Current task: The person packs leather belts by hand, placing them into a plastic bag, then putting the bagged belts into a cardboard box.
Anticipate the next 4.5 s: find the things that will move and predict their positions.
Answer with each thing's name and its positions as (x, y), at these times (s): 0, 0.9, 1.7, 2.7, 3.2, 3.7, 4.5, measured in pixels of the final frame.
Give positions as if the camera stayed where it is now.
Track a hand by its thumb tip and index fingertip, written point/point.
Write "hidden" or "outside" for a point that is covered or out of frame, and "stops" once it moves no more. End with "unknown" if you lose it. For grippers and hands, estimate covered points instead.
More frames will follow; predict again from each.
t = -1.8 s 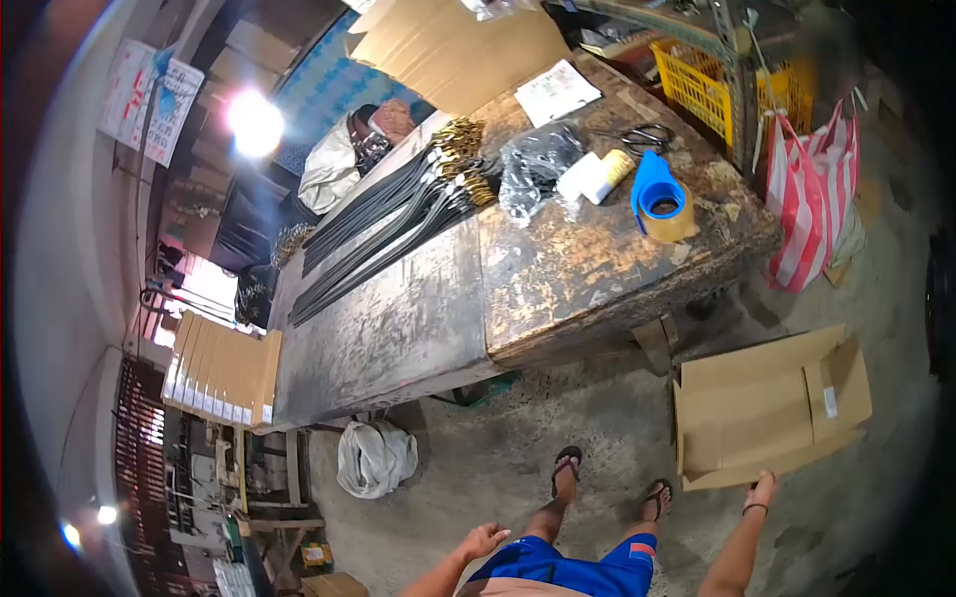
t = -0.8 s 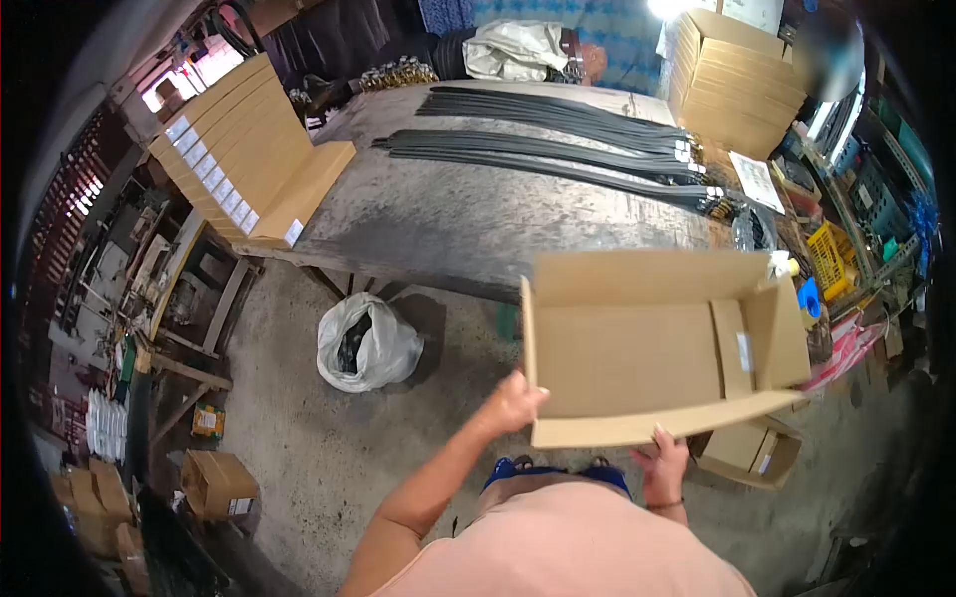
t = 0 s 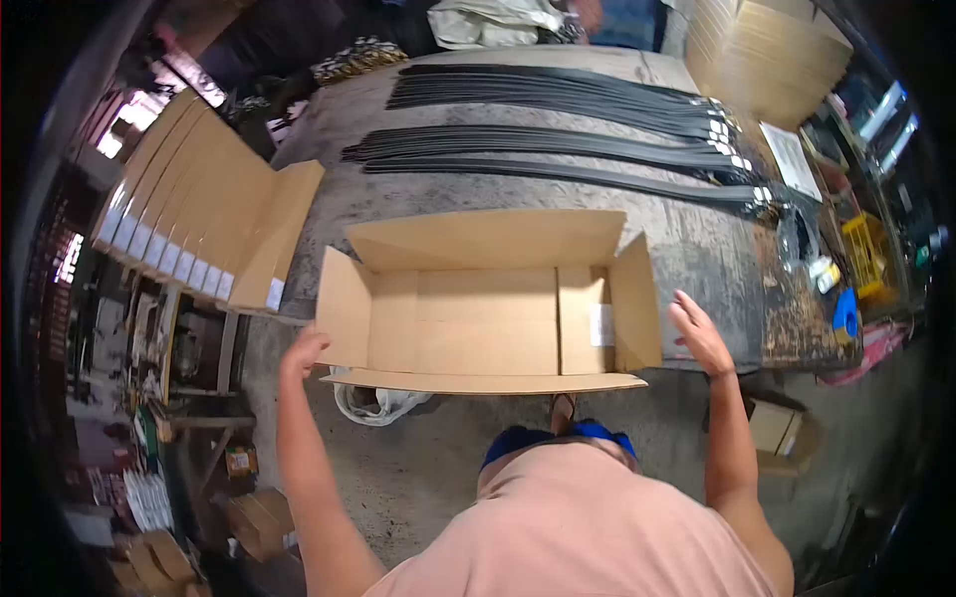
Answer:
open long cardboard box: (485, 309) (472, 299) (458, 287) (714, 176) (791, 147) (812, 142) (799, 156)
small white paper label: (602, 324) (602, 324) (584, 334) (790, 278) (845, 258) (821, 256) (826, 250)
left hand: (325, 341)/(330, 326) (321, 289)/(330, 287) (359, 322)/(350, 290) unknown
right hand: (670, 306)/(676, 293) (646, 315)/(643, 308) (586, 339)/(578, 303) unknown

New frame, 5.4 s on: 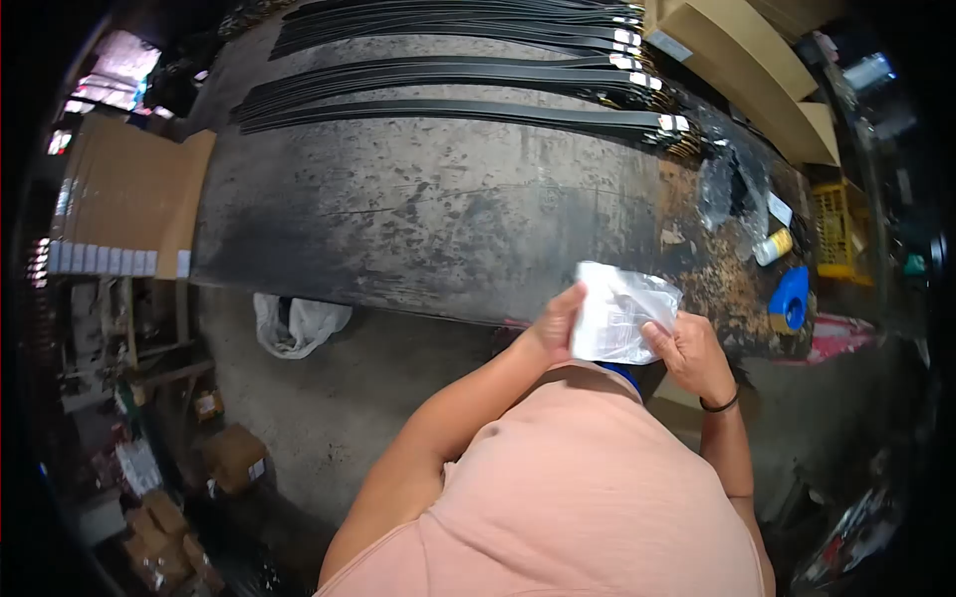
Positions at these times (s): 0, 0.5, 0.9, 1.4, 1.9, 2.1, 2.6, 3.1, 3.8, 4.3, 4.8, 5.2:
roll of clear plastic bags: (600, 313) (508, 415) (495, 451) (592, 475) (695, 375) (745, 226) (780, 217) (768, 230) stops
clear plastic bag: hidden (581, 428) (573, 477) (697, 526) (755, 487) (788, 569) (723, 496) (763, 480) (689, 554) (535, 567) (427, 562) (448, 570)
left hand: (581, 277)/(625, 280) (512, 419)/(543, 393) (483, 455)/(540, 435) (609, 491)/(630, 462) (706, 399)/(714, 383) (763, 244)/(765, 219) (790, 227)/(795, 189) (755, 454)/(752, 446) (684, 558)/(696, 543) (520, 550)/(517, 547) (406, 563)/(418, 546) (417, 552)/(421, 538)
right hand: (646, 324)/(652, 329) (600, 435)/(645, 379) (617, 488)/(615, 485) (759, 551)/(760, 549) (753, 547)/(746, 551) (750, 581)/(739, 591) (701, 506)/(698, 510) (759, 513)/(758, 511) (717, 548)/(708, 544) (563, 585)/(574, 574) (471, 574)/(486, 574) (481, 595)/(504, 586)

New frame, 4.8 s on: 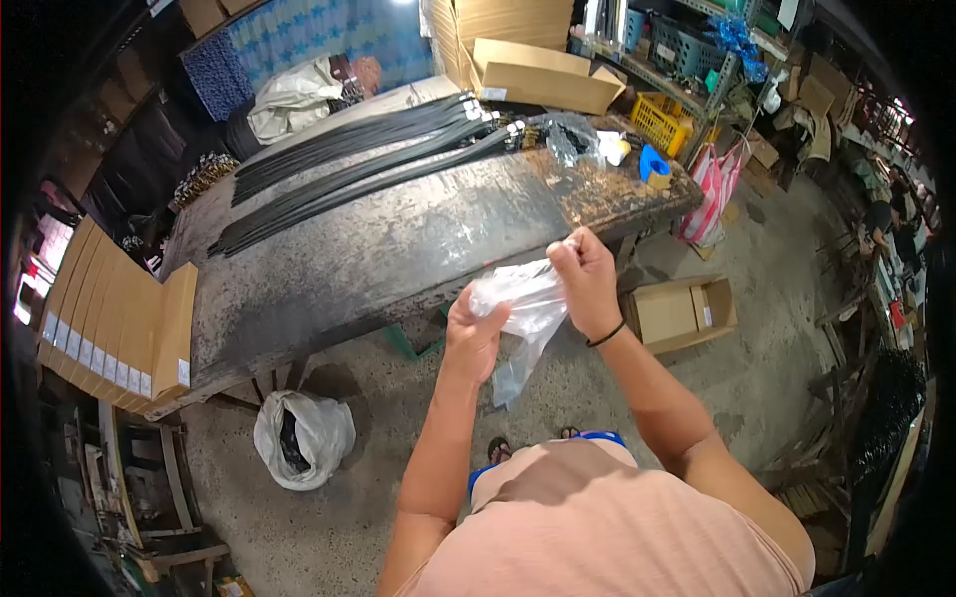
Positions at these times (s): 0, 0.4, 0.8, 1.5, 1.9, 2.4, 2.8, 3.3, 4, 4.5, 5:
clear plastic bag: (523, 306) (536, 294) (535, 277) (523, 294) (518, 328) (509, 365) (493, 357) (503, 288) (557, 316) (563, 289) (532, 199)
left hand: (503, 303)/(502, 278) (505, 282)/(499, 271) (478, 256)/(464, 260) (408, 286)/(419, 286) (472, 262)/(476, 267) (481, 338)/(470, 341) (394, 361)/(416, 375) (457, 297)/(452, 286) (489, 317)/(485, 296) (548, 309)/(559, 293) (537, 227)/(549, 214)
right hand: (551, 244)/(569, 265) (570, 239)/(576, 229) (594, 234)/(594, 242) (639, 225)/(634, 241) (537, 285)/(521, 254) (470, 320)/(481, 324) (527, 264)/(532, 260) (546, 283)/(545, 232) (617, 218)/(602, 211) (602, 304)/(581, 282) (584, 174)/(576, 171)

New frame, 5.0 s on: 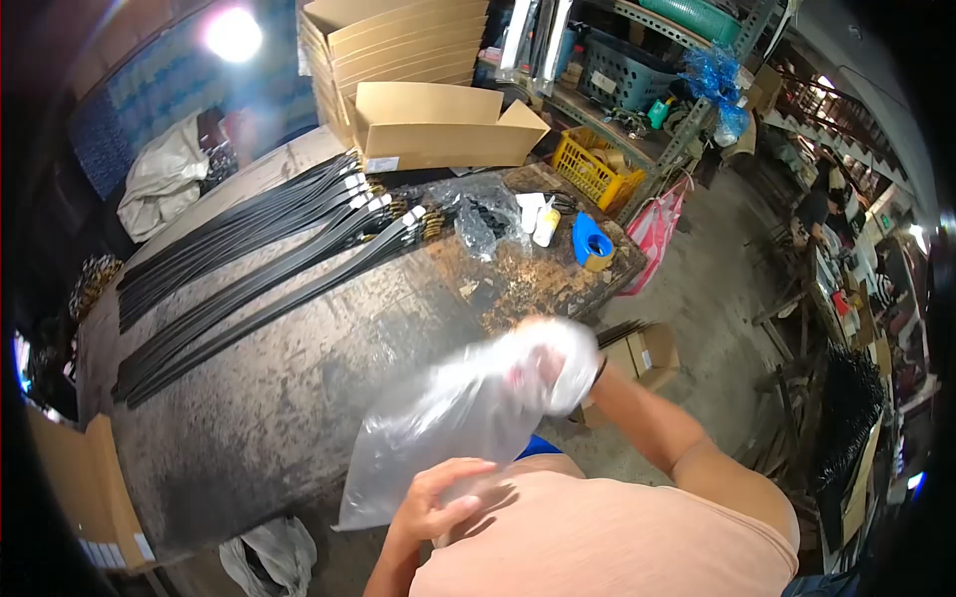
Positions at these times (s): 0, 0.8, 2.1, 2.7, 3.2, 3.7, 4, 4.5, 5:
clear plastic bag: (456, 418) (467, 103) (413, 128) stops
bundle of black leather belts: (276, 306) (276, 306) (276, 306) (276, 306) (284, 309) (323, 359) (319, 402) (347, 392) (347, 392)
left hand: (476, 500)/(488, 469) (482, 316)/(458, 295) outside (254, 421)/(254, 426) (320, 292)/(301, 255) (182, 412)/(182, 388) (180, 477)/(173, 457) (247, 468)/(214, 450) (302, 402)/(259, 362)
right hand: (525, 363)/(512, 353) (494, 98)/(495, 96) (391, 296)/(385, 281) (396, 260)/(383, 244) (381, 248)/(372, 239) (414, 283)/(427, 267) (444, 333)/(452, 317) (389, 333)/(404, 325) (393, 311)/(412, 302)

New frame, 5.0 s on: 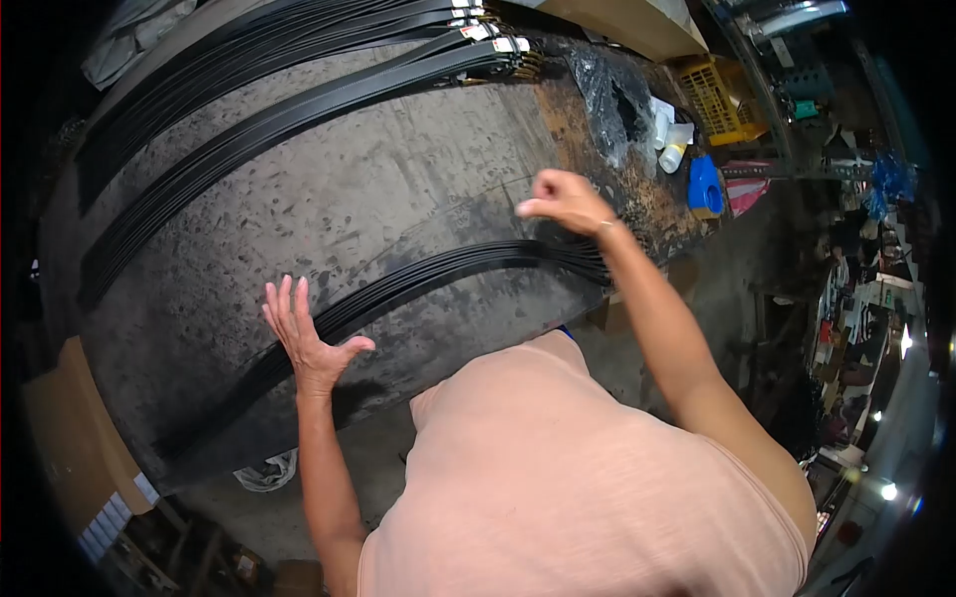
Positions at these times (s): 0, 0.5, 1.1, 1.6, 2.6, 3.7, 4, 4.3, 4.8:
left hand: (379, 341)/(304, 278) (445, 319)/(437, 322) (462, 343)/(457, 345) (460, 352)/(454, 353) (386, 335)/(381, 336) (320, 328)/(280, 308) (319, 338)/(281, 320) (314, 339)/(277, 321) unknown
right hand: (522, 216)/(545, 208) (600, 371)/(590, 376) (589, 309)/(597, 273) (593, 308)/(601, 271) (578, 286)/(588, 257) (487, 63)/(475, 44) stops

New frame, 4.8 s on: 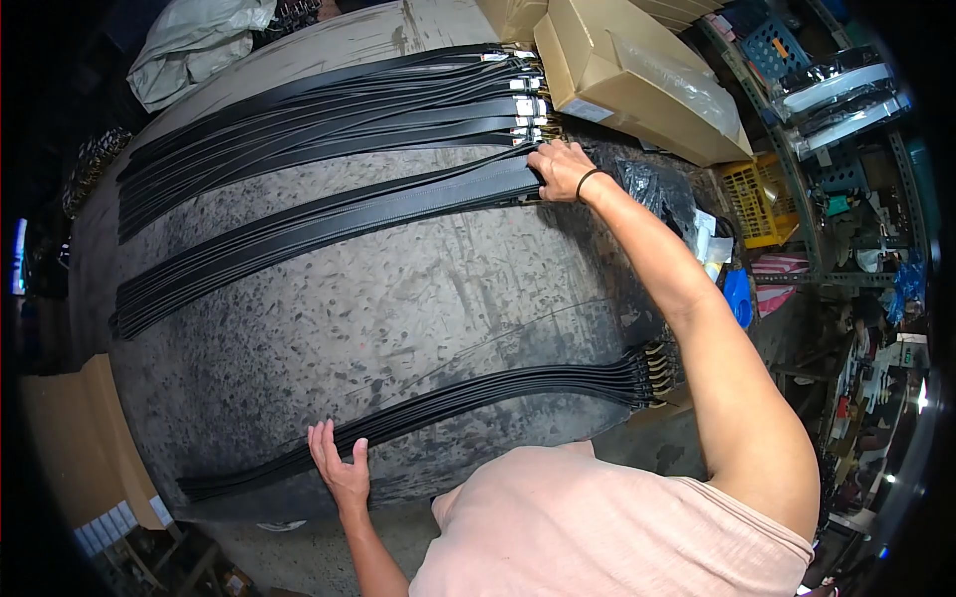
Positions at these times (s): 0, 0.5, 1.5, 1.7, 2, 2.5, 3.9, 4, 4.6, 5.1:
bundle of black leather belts: (441, 401) (441, 401) (441, 401) (441, 401) (441, 401) (393, 420) (425, 401) stops
bundle of black leather belts: (344, 213) (341, 216) (420, 306) (416, 336) (395, 351) (378, 414) (418, 381) stops
black belt with gold buckle: hidden hidden hidden hidden hidden hidden (433, 410) (447, 416) (442, 441) (452, 440)
right hand: (545, 190)/(535, 165) (543, 178)/(532, 160) (593, 342)/(571, 298) (623, 336)/(627, 305) (587, 326)/(595, 310) (575, 388)/(579, 349) (601, 400)/(607, 393) (602, 411)/(608, 402) (612, 401)/(613, 400) (611, 388)/(608, 387)

